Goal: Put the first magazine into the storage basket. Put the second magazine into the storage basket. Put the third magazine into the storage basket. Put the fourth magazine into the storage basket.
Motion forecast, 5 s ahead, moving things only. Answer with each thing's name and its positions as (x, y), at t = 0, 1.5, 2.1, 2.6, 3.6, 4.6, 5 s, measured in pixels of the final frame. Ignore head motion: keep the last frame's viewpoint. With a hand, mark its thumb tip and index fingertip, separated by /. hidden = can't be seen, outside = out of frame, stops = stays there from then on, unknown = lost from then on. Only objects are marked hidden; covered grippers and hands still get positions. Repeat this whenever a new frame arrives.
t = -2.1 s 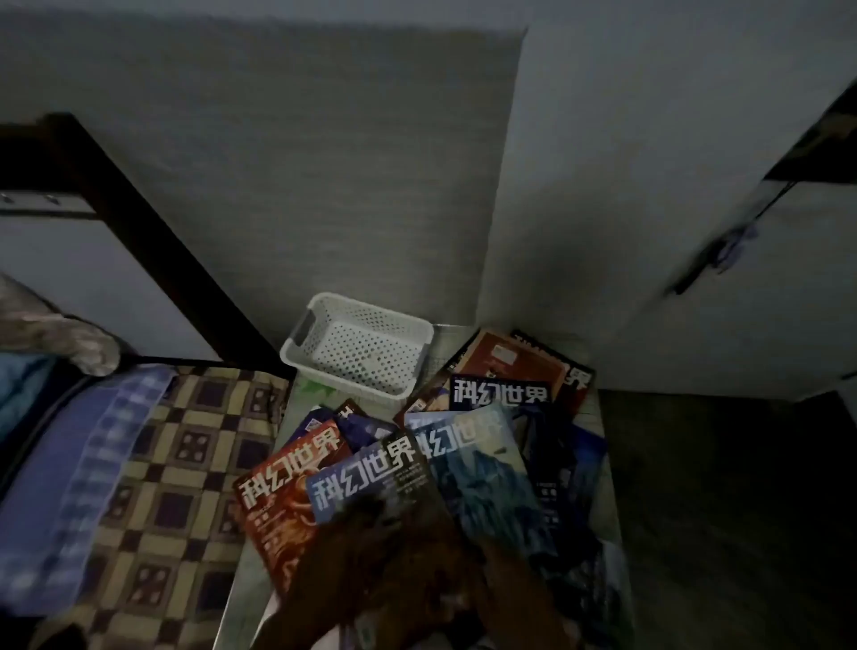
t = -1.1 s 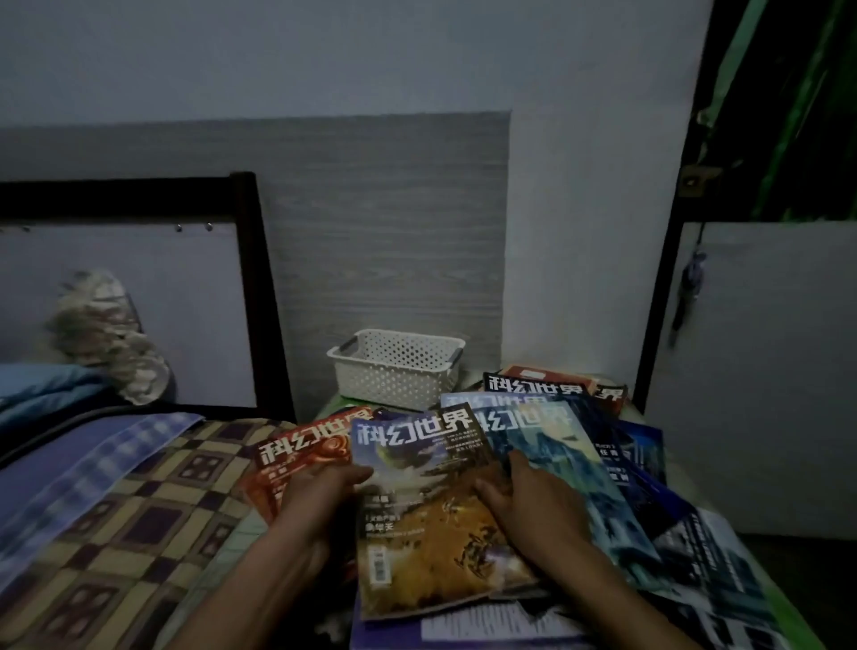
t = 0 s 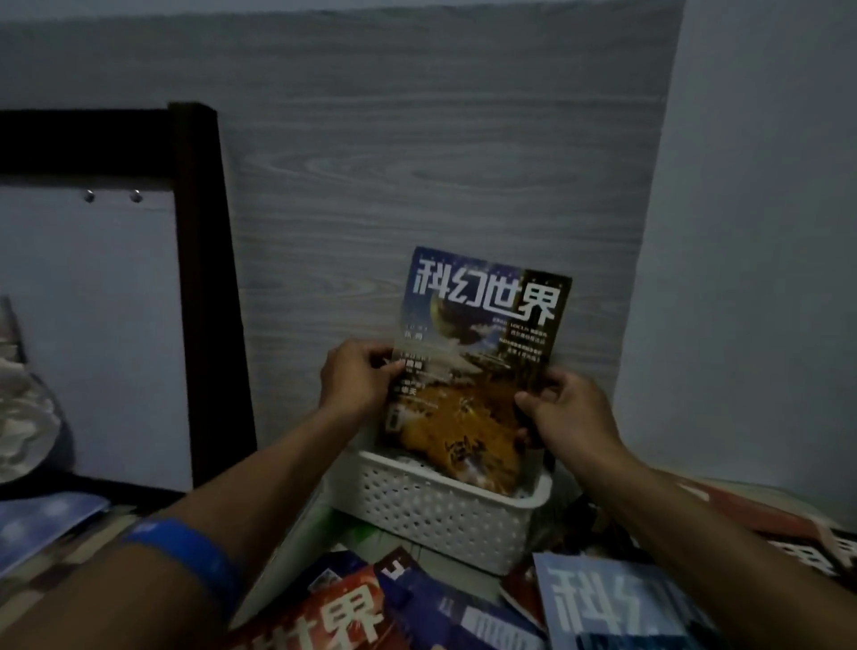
magazine with yellow landscape cover: (471, 373) (466, 404) hidden hidden hidden hidden hidden
magazine with teal mountain cover: hidden outside (463, 361) (490, 382) hidden hidden hidden
magazine with rocket tower cover: (623, 610) (623, 610) (623, 610) (623, 610) (639, 424) (481, 384) (482, 426)
magazine with red-orange ornate cover: (328, 623) (328, 623) (328, 623) (328, 623) (328, 623) (328, 623) outside
left hand: (402, 362)/(406, 356) outside/(518, 550) (387, 384)/(384, 373) (444, 515)/(453, 481) (443, 371)/(450, 285) (401, 382)/(381, 343) outside
right hand: (519, 390)/(518, 374) outside (523, 363)/(523, 367) (725, 628)/(719, 582) (797, 418)/(819, 432) (565, 414)/(589, 386) outside

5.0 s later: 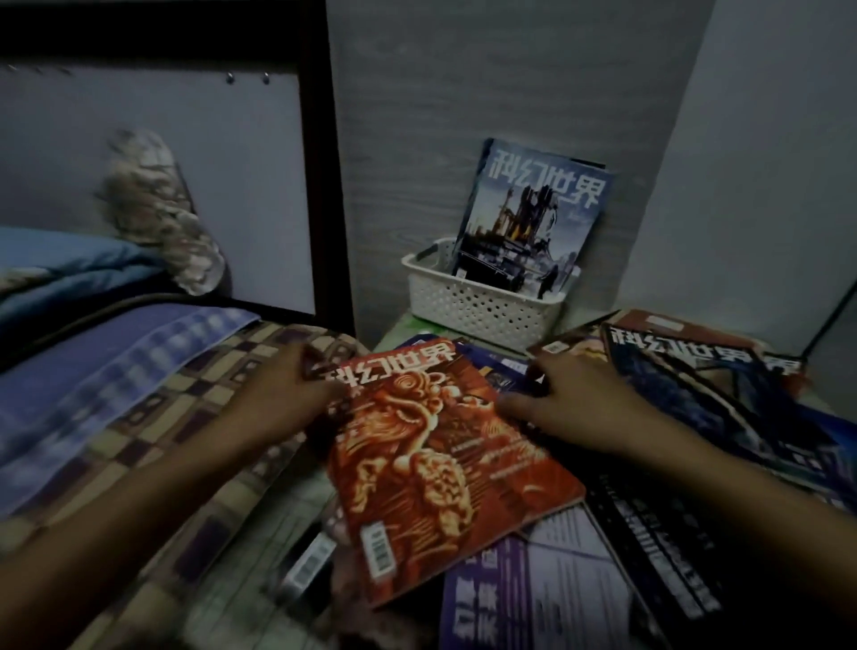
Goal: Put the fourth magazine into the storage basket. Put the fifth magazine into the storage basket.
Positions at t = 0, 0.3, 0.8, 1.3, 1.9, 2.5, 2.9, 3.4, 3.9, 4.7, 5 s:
magazine with red-orange ornate cover: (435, 462) (434, 461) (491, 224) (505, 160) (522, 230) (530, 224) (530, 224) (530, 224) (530, 224) (530, 224) hidden
magazine with brown spaceship cover and blue back: (489, 369) (489, 369) (489, 369) (489, 369) (489, 369) (471, 421) (448, 408) (480, 191) (509, 213) (520, 229) (531, 227)
left hand: (354, 380)/(338, 359) (345, 416)/(326, 379) (377, 217)/(379, 157) (406, 205)/(406, 187) (461, 254)/(455, 247) (427, 430)/(449, 385) (395, 383)/(399, 365) (341, 155)/(391, 196) (417, 278)/(419, 256) (463, 256)/(451, 249) (473, 289)/(475, 280)
right hand: (488, 398)/(525, 401) (477, 424)/(499, 425) (568, 264)/(567, 234) (582, 212)/(579, 197) (552, 267)/(558, 266) (516, 380)/(519, 369) (542, 388)/(503, 386) (566, 233)/(553, 185) (576, 265)/(570, 240) (556, 247)/(561, 259) (590, 326)/(594, 304)

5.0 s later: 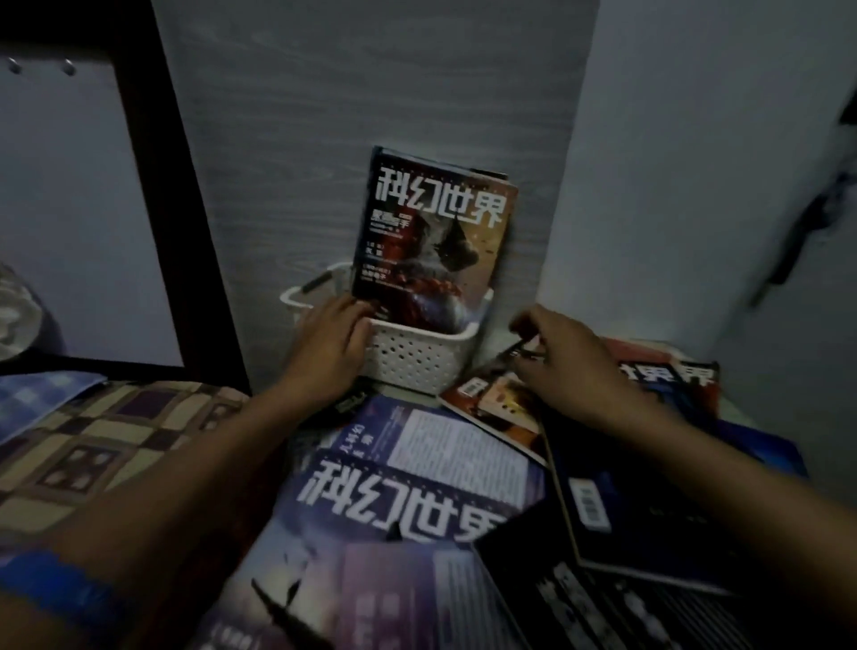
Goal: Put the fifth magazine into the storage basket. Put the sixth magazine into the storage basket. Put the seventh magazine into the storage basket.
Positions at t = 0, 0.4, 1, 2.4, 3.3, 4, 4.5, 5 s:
magazine with dark blue abstract cover: (643, 489) (730, 510) outside (414, 217) (435, 250) stops
magazine with golden robot cover and black back: (589, 596) (589, 596) (589, 596) (589, 596) (589, 596) outside (712, 273) (493, 304)
left hand: (370, 328)/(374, 314) (607, 494)/(589, 468) (655, 530)/(684, 461) (333, 226)/(338, 222) (446, 409)/(450, 365) (616, 525)/(623, 490) (453, 250)/(471, 191) (363, 340)/(379, 331)
right hand: (509, 361)/(510, 334) (711, 486)/(714, 439) (758, 512)/(770, 436) (462, 258)/(465, 236) (590, 443)/(578, 426) outside (783, 356)/(777, 330) (585, 326)/(552, 308)

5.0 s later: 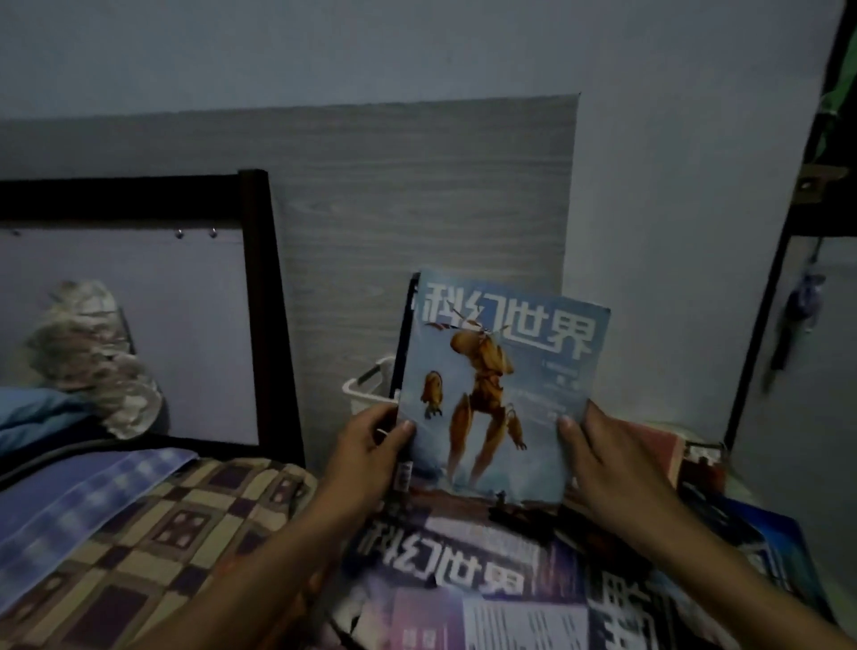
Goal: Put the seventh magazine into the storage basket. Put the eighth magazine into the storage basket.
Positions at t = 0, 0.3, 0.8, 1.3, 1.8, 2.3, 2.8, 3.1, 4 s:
magazine with golden robot cover and black back: (495, 395) (466, 291) (449, 352) (454, 348) (454, 348) (454, 348) (454, 348) hidden hidden
magazine with black and cyan cover and red back: (649, 453) (649, 453) (649, 453) (649, 453) (590, 504) (529, 417) (469, 427) (461, 327) (456, 352)
left hand: (408, 421)/(419, 414) (394, 317)/(399, 317) (391, 375)/(391, 373) (435, 443)/(412, 395) (498, 520)/(533, 474) (477, 404)/(471, 396) (395, 454)/(401, 414) (379, 363)/(378, 332) (406, 379)/(403, 375)
right hand: (560, 410)/(540, 397) (520, 300)/(512, 303) (489, 370)/(492, 360) (510, 475)/(535, 421) (583, 569)/(557, 538) (645, 374)/(723, 269) (543, 458)/(538, 423) (528, 377)/(524, 365) (496, 391)/(488, 372)

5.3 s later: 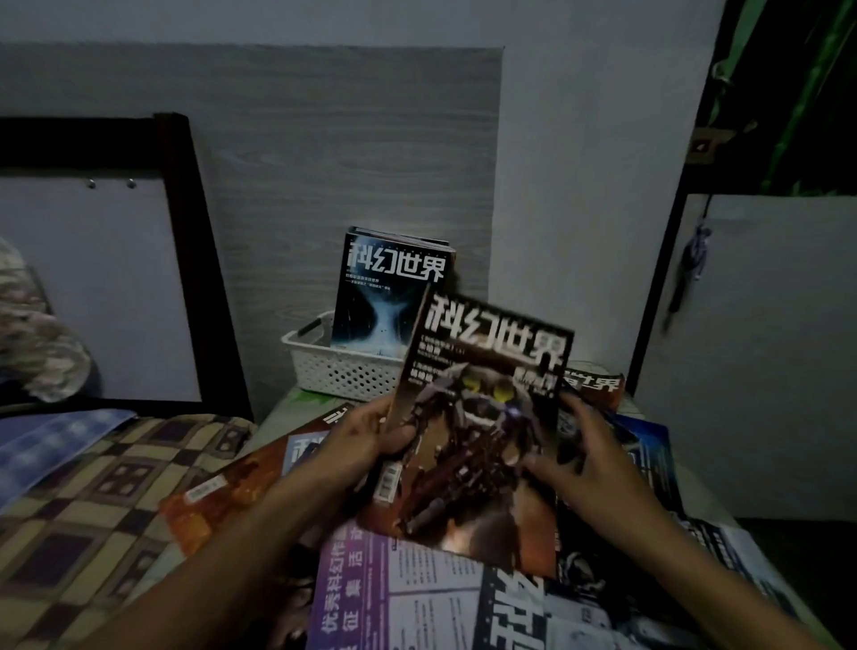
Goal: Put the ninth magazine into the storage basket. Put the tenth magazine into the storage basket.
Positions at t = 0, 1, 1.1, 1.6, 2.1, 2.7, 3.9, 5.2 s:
magazine with yellow-eyed mech cover: (475, 429) (391, 234) (390, 238) (391, 300) (445, 280) stops
magazine with grey-blue cover and purple back: (408, 596) (408, 596) (408, 596) (408, 596) (408, 596) (436, 613) (403, 299) (379, 299)
left hand: (417, 433)/(428, 412) (320, 253)/(317, 234) (327, 254)/(326, 238) (342, 325)/(325, 303) (354, 380)/(347, 347) (343, 463)/(350, 455) (325, 309)/(331, 301) (329, 320)/(331, 334)
right hand: (518, 452)/(536, 386) (432, 273)/(427, 266) (425, 278)/(422, 274) (422, 326)/(436, 303) (410, 382)/(404, 362) (461, 568)/(456, 496) (444, 351)/(447, 337) (418, 336)/(428, 301)

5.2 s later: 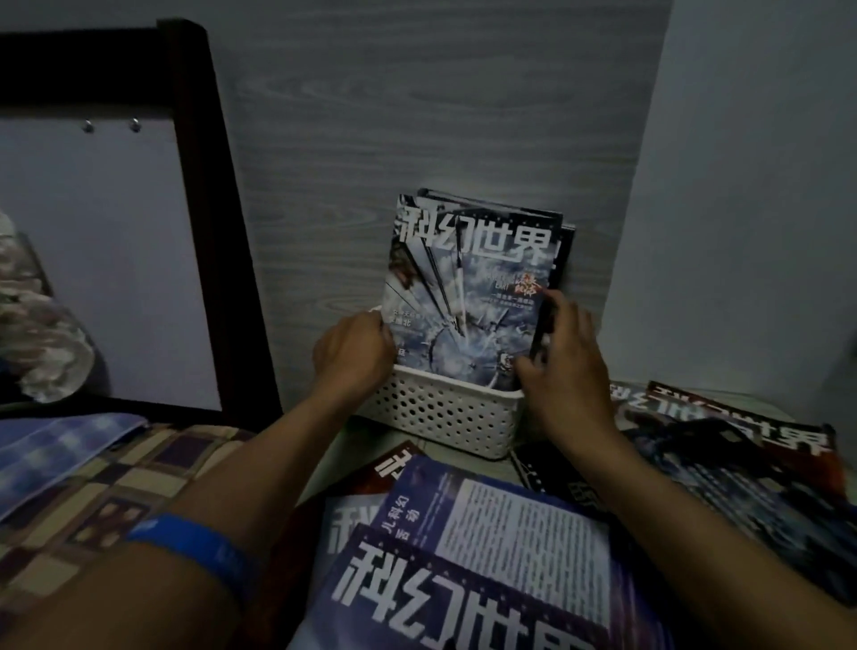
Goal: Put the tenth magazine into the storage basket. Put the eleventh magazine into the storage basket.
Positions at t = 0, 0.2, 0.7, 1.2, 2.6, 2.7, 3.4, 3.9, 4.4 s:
magazine with grey-blue cover and purple back: (466, 295) (466, 294) (554, 270) stops
magazine with purple space-station cover and astronaut back: outside outside outside outside (497, 265) (508, 185) (454, 293) (464, 302) (464, 302)
magazine with spiked statue cover: (428, 603) (428, 603) (428, 603) (428, 603) (428, 603) (428, 603) (428, 603) outside outside
left hand: (385, 320)/(388, 340) (417, 332)/(387, 320) (488, 541)/(491, 480) (537, 632)/(526, 558) (351, 359)/(356, 312) (366, 278)/(369, 236) (382, 329)/(376, 312) outside/(439, 515) (361, 542)/(321, 431)
right hand: (518, 353)/(535, 301) (529, 358)/(521, 354) outside outside (599, 347)/(603, 331) (591, 268)/(596, 257) (523, 347)/(528, 331) (593, 616)/(612, 607) outside

